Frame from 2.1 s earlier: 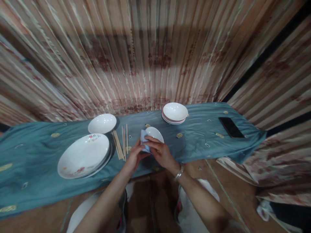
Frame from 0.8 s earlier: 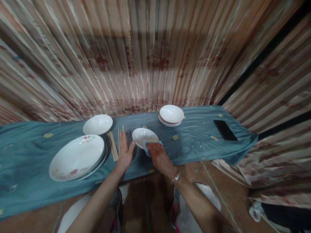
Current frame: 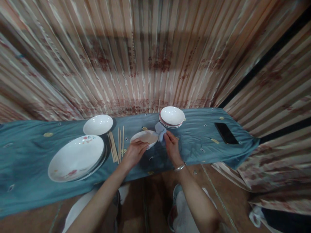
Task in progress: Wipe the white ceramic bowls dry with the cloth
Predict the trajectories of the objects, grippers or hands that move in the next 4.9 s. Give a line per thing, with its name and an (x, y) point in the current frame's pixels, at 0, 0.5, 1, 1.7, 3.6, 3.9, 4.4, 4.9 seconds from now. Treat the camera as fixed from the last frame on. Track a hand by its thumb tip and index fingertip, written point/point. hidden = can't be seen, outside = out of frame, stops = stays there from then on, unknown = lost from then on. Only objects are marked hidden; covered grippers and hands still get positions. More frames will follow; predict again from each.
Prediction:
small white floral ceramic bowl: (144, 139) (143, 138) (142, 142) (140, 143) (145, 145) (149, 147) (151, 150) (141, 147)
light blue cloth: (160, 131) (148, 141) (144, 138) (151, 141) (144, 136) (147, 137) (150, 135) (153, 139)
left hand: (150, 148)/(151, 146) (139, 137)/(139, 139) (138, 140)/(139, 141) (133, 139)/(137, 137) (144, 143)/(148, 138) (150, 148)/(152, 140) (149, 157)/(152, 150) (139, 149)/(139, 143)
right hand: (164, 134)/(160, 131) (151, 146)/(146, 137) (146, 137)/(145, 128) (153, 141)/(152, 134) (147, 140)/(144, 131) (150, 139)/(146, 130) (151, 137)/(148, 132) (154, 134)/(148, 138)

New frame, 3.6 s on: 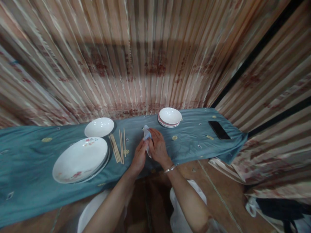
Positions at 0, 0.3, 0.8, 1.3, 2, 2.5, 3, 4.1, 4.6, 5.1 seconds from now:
small white floral ceramic bowl: (148, 142) (152, 144) (153, 147) (144, 145) (139, 142) (144, 142) (143, 141) (146, 141) (142, 141) (147, 138)
light blue cloth: (147, 135) (149, 135) (152, 134) (154, 138) (147, 146) (150, 142) (149, 144) (156, 142) (150, 148) (143, 145)
left hand: (147, 140)/(150, 137) (153, 145)/(154, 138) (153, 153)/(155, 147) (142, 147)/(142, 142) (134, 143)/(136, 137) (142, 143)/(141, 137) (140, 141)/(139, 140) (144, 143)/(143, 138) (139, 141)/(138, 136) (145, 143)/(144, 139)
right hand: (150, 138)/(146, 129) (153, 137)/(148, 129) (153, 135)/(149, 131) (155, 133)/(149, 137) (147, 151)/(150, 139) (152, 146)/(151, 135) (151, 153)/(148, 141) (159, 140)/(154, 139) (151, 153)/(151, 142) (146, 155)/(142, 141)

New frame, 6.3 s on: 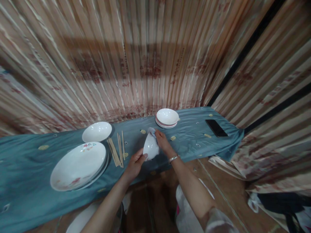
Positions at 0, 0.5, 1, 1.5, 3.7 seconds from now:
small white floral ceramic bowl: (151, 146) (144, 144) (138, 143) (136, 142) (141, 145)
light blue cloth: (152, 133) (154, 139) (148, 141) (142, 146) (150, 139)
left hand: (149, 154)/(152, 150) (140, 148)/(140, 142) (132, 143)/(134, 139) (131, 142)/(134, 138) (131, 141)/(140, 138)
right hand: (154, 131)/(149, 133) (153, 133)/(147, 134) (149, 139)/(147, 134) (141, 154)/(147, 140) (150, 140)/(149, 135)

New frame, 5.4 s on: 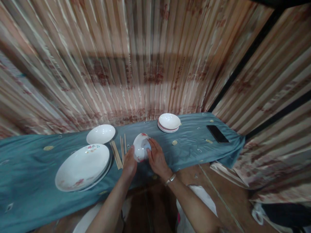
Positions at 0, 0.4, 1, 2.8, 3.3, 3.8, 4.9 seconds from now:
small white floral ceramic bowl: hidden hidden (138, 147) (143, 148) (139, 147) (135, 147) (144, 141)
light blue cloth: (148, 149) (152, 151) (143, 158) (151, 137) (152, 144) (144, 150) (138, 143)
right hand: (148, 150)/(147, 140) (153, 148)/(150, 143) (143, 165)/(148, 150) (150, 136)/(146, 138) (152, 141)/(148, 140) (141, 153)/(147, 143) (137, 150)/(139, 136)

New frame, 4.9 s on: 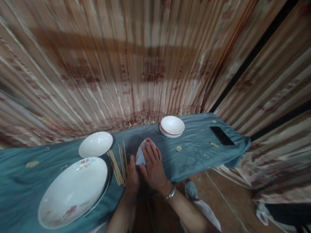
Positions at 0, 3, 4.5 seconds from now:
light blue cloth: (141, 156) (141, 166) (155, 152)
left hand: (135, 155)/(140, 155) (132, 157)/(139, 153) (133, 152)/(142, 146)
right hand: (140, 164)/(141, 147) (143, 174)/(137, 161) (157, 156)/(156, 146)

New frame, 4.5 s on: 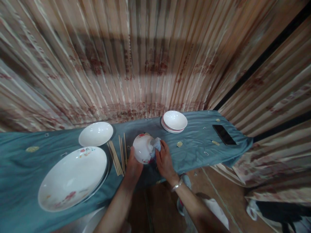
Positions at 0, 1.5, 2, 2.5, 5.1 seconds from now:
light blue cloth: (155, 146) (150, 153) (157, 151) (150, 159) (153, 157)
right hand: (157, 150)/(157, 140) (151, 159)/(150, 144) (157, 152)/(157, 140) (152, 163)/(155, 149) (152, 159)/(154, 147)

